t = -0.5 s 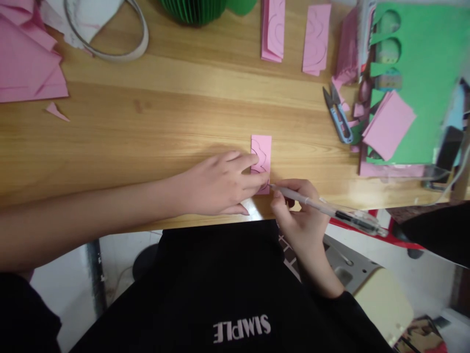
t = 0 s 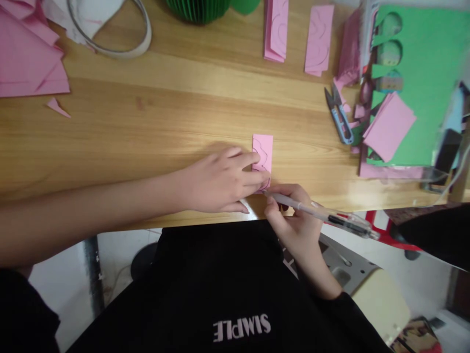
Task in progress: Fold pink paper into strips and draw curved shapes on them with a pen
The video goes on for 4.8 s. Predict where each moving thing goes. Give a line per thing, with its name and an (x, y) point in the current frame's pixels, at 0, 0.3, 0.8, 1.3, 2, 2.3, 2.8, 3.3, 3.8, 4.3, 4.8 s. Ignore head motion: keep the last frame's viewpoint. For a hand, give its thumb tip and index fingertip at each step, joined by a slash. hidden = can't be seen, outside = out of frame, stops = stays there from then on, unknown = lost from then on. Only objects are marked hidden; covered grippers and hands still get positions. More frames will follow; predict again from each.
white translucent pen: (320, 213) (329, 207) (316, 213) (327, 210) (311, 213) (327, 210) (311, 212) (310, 212) (309, 213) (298, 235) (277, 235)
wavy pink paper template: (261, 168) (260, 167) (261, 167) (261, 167) (260, 166) (260, 167) (260, 165) (260, 165) (260, 165) (259, 167) (249, 169)
left hand: (246, 208)/(261, 184) (245, 209)/(258, 184) (248, 204)/(259, 186) (246, 206)/(259, 186) (248, 204)/(260, 185) (245, 206)/(260, 184) (245, 207)/(260, 184) (246, 205)/(260, 184) (247, 206)/(261, 184) (246, 205)/(260, 184) (214, 206)/(224, 185)
right hand: (268, 198)/(267, 194) (276, 195)/(274, 190) (264, 200)/(262, 194) (273, 195)/(272, 190) (262, 200)/(260, 196) (274, 198)/(274, 192) (266, 199)/(265, 194) (263, 199)/(262, 194) (262, 200)/(261, 195) (280, 207)/(280, 194) (270, 210)/(268, 205)

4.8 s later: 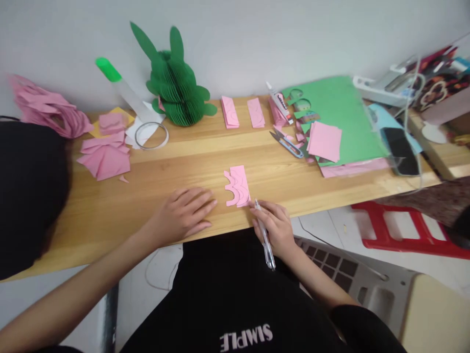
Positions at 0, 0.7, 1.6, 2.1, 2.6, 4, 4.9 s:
white translucent pen: (264, 235) (270, 249) (248, 131) (261, 134) (261, 139) (339, 160) (383, 142)
folded pink strip with drawn curves: (240, 185) (247, 208) (251, 101) (253, 108) (259, 112) (248, 110) (248, 110)
left hand: (212, 221)/(217, 205) (233, 227)/(229, 199) (225, 219)/(228, 200) (222, 215)/(225, 199) (223, 216)/(225, 200) (223, 210)/(227, 202) (209, 179)/(217, 177)
right hand: (256, 217)/(249, 211) (269, 235)/(256, 234) (250, 106)/(238, 112) (256, 118)/(251, 123) (264, 123)/(255, 124) (319, 153)/(321, 146) (347, 126)/(346, 138)

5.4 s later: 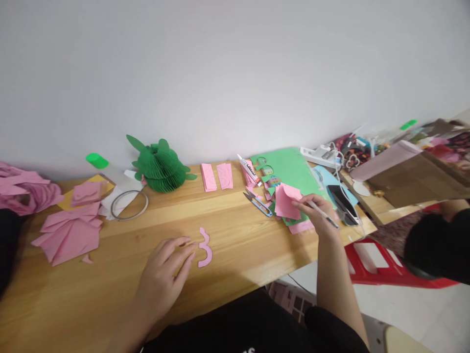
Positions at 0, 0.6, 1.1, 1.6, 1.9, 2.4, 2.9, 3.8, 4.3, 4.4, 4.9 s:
white translucent pen: (322, 214) (242, 267) (218, 206) (239, 201) (246, 198) (223, 215) (234, 207) (225, 212) (219, 210) (221, 211) (226, 211)
plain pink paper sheet: (289, 201) (209, 228) (159, 202) (155, 190) (163, 192) (147, 195) (139, 195) (134, 233) stops
left hand: (189, 254)/(198, 248) (191, 224)/(227, 222) (188, 206)/(177, 162) unknown
right hand: (291, 202)/(300, 205) (223, 256)/(222, 253) (164, 207)/(196, 163) (185, 172)/(214, 149) (191, 170)/(223, 152) (184, 177)/(200, 167) (174, 185)/(209, 166) (170, 192)/(207, 171) (161, 186)/(205, 170) (163, 187)/(206, 170) (178, 193)/(204, 171)

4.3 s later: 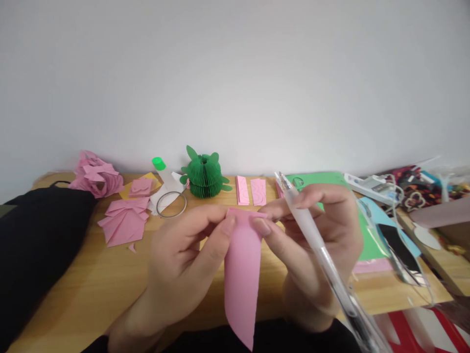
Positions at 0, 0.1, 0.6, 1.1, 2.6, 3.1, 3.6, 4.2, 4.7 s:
plain pink paper sheet: (243, 273) (242, 272) (242, 269) (241, 268) hidden (251, 294) (249, 272) (242, 253) (242, 248)
left hand: (230, 217)/(247, 227) (230, 216)/(245, 228) (233, 219)/(240, 233) (232, 218)/(238, 233) unknown

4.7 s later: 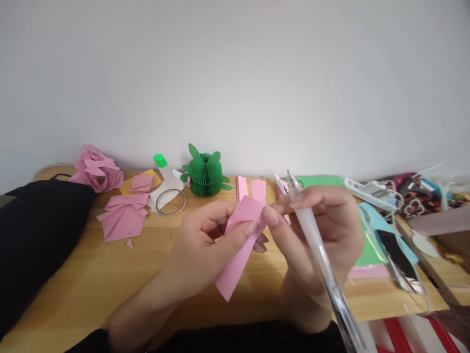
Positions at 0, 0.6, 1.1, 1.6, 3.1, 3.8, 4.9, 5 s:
white translucent pen: (324, 263) (333, 263) (334, 246) (327, 232) (342, 222) (337, 237) (324, 234) (319, 236)
plain pink paper sheet: (239, 246) (236, 233) (235, 230) (236, 217) (255, 201) (246, 211) (239, 217) (237, 218)
left hand: (259, 223)/(260, 226) (247, 216)/(246, 224) (243, 208)/(240, 217) (242, 203)/(237, 212) (236, 207)/(233, 213) (243, 204)/(246, 226) (239, 206)/(238, 227) (240, 206)/(239, 224)
right hand: (267, 215)/(294, 208) (270, 212)/(297, 206) (272, 204)/(294, 194) (270, 193)/(286, 183) (288, 187)/(310, 177) (279, 194)/(299, 185) (271, 198)/(289, 188) (267, 201)/(284, 191)

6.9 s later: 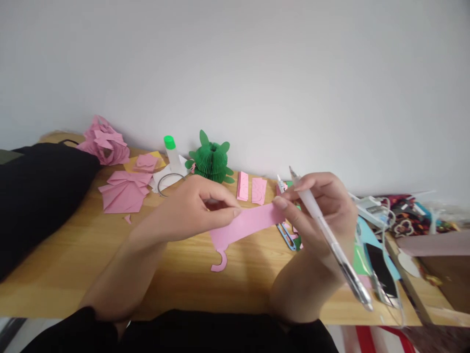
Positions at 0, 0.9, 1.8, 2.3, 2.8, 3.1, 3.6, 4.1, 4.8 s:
white translucent pen: (330, 238) (376, 230) (229, 319) (255, 326) (262, 271) (236, 266) (235, 272) (237, 273) (239, 272)
wavy pink paper template: (220, 261) (220, 261) (222, 285) (250, 284) (263, 238) (239, 240) (231, 236) stops
plain pink paper sheet: (248, 224) (281, 212) (190, 241) (225, 246) (239, 261) (234, 235) stops
left hand: (237, 211)/(236, 226) (272, 209)/(269, 221) (180, 255)/(177, 254) (216, 260)/(214, 239) (233, 270)/(240, 256) (228, 248)/(232, 232) (225, 250)/(232, 230) (225, 250)/(230, 232) (224, 249)/(228, 232)
right hand: (276, 199)/(298, 191) (318, 191)/(341, 183) (211, 323)/(215, 293) (262, 300)/(252, 298) (268, 255)/(265, 250) (246, 252)/(240, 244) (237, 260)/(228, 249) (235, 259)/(231, 250) (237, 258)/(233, 251)

